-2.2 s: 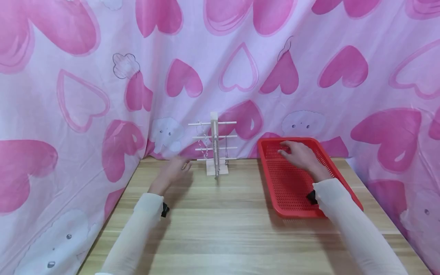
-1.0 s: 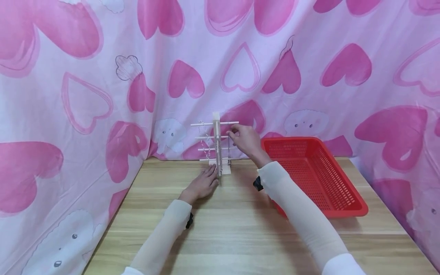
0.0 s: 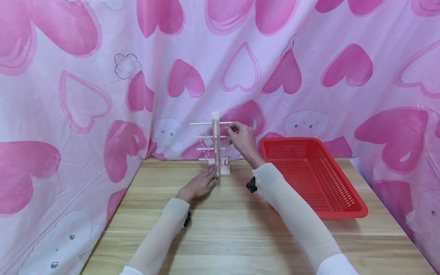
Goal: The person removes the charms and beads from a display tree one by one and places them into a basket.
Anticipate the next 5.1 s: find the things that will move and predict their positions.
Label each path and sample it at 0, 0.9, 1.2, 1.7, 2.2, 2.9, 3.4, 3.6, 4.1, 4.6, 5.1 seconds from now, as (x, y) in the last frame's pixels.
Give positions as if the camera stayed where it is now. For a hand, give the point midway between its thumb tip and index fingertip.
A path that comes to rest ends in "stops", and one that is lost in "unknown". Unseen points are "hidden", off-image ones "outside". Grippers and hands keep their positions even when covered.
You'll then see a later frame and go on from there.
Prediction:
thin chain with ring charm: (228, 147) (231, 145) (236, 144) (245, 143) (254, 137) (269, 130) (277, 130) (281, 129) (295, 132) (305, 136) (308, 142)
right hand: (227, 128) (233, 121) (239, 119) (249, 115) (259, 110) (279, 97) (289, 96) (293, 96) (309, 100) (320, 105) (322, 116)

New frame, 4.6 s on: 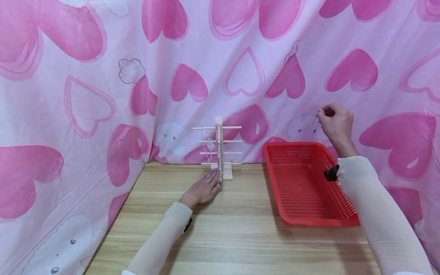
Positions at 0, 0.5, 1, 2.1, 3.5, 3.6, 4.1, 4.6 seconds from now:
thin chain with ring charm: (309, 141) (312, 147) (309, 158) (299, 168) stops
right hand: (324, 109) (326, 121) (314, 139) (298, 162) (233, 142) (228, 142) (218, 146) (220, 141)

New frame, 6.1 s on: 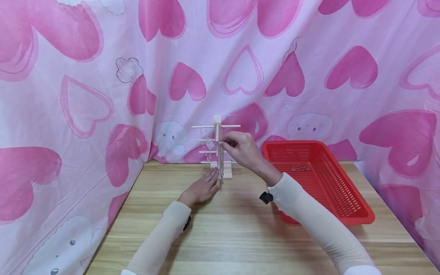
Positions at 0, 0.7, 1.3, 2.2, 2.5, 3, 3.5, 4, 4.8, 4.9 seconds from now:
silver chain with rounded charm: (221, 164) (229, 165) (245, 157) (271, 141) (278, 137) (286, 139) (285, 148) (281, 159) (278, 171) (278, 172)
right hand: (219, 143) (228, 142) (246, 129) (276, 108) (287, 103) (294, 107) (294, 122) (289, 139) (282, 158) (282, 160)

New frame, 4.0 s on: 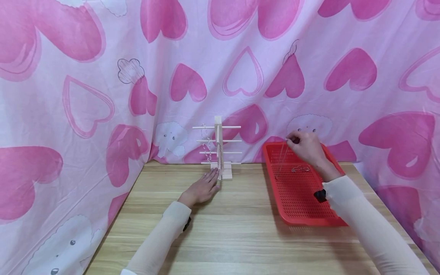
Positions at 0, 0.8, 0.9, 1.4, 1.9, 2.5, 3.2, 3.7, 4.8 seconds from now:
silver chain with rounded charm: (281, 160) (278, 172) (278, 173) (277, 176) (277, 177) (278, 179) (278, 179) (278, 179) hidden
right hand: (289, 140) (282, 159) (281, 161) (279, 168) (278, 171) (279, 166) (263, 154) (241, 147) (219, 146)

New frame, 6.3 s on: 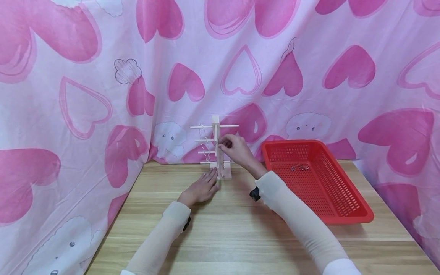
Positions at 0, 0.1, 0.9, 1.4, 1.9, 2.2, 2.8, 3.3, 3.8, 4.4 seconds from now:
silver chain with bar charm: (219, 161) (219, 161) (220, 161) (221, 162) (220, 163) (218, 165) (218, 165) (222, 164) (230, 160) (245, 152)
right hand: (219, 145) (219, 145) (220, 143) (220, 144) (217, 146) (215, 148) (215, 148) (220, 144) (229, 139) (246, 130)

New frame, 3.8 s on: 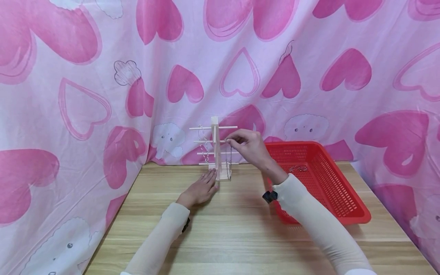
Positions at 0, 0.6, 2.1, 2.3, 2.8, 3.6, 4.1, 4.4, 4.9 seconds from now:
silver chain with bar charm: (228, 161) (244, 153) (287, 147) (291, 148) (296, 154) (294, 168) (289, 176) stops
right hand: (228, 140) (245, 131) (292, 125) (296, 126) (303, 132) (300, 153) (295, 164) (293, 168) (292, 171)

